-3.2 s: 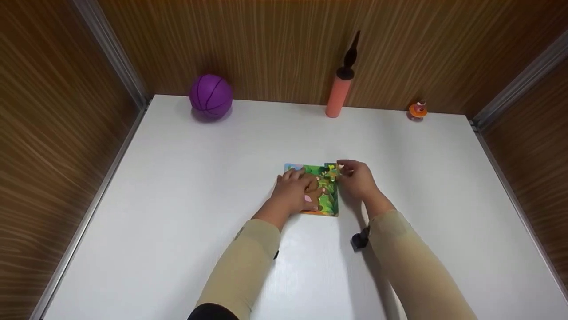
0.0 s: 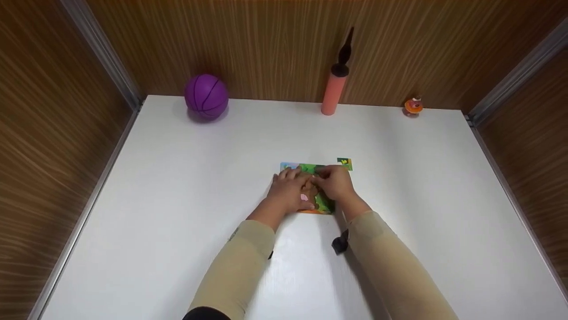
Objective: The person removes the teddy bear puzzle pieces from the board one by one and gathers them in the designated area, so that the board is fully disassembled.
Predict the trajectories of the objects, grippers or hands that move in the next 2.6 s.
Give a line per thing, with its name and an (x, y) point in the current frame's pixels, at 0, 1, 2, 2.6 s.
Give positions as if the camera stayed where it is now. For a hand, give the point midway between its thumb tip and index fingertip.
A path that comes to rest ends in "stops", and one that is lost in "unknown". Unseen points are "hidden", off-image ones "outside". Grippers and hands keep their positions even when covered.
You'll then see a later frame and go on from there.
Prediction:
green and brown puzzle piece with bear ears: (308, 169) (308, 169) (308, 169) (326, 166)
right hand: (318, 173) (319, 173) (322, 170) (340, 165)

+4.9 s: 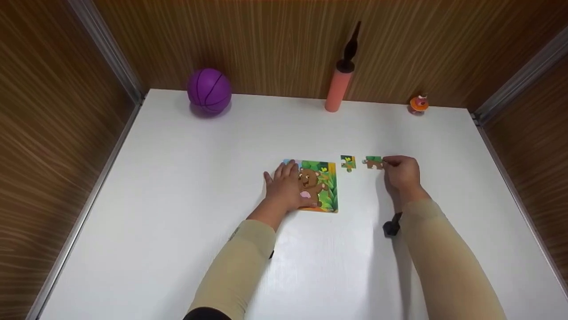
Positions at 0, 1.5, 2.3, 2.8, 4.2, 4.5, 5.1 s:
blue and green corner puzzle piece: (293, 163) (293, 163) (293, 163) (293, 163) (296, 167) (297, 166) (326, 158)
right hand: (387, 162) (328, 160) (306, 172) (305, 172) (308, 171) (311, 168) (339, 163)

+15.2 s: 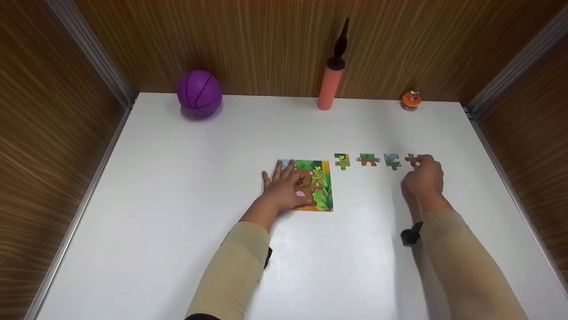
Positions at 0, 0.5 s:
right hand: (419, 164) (376, 163)

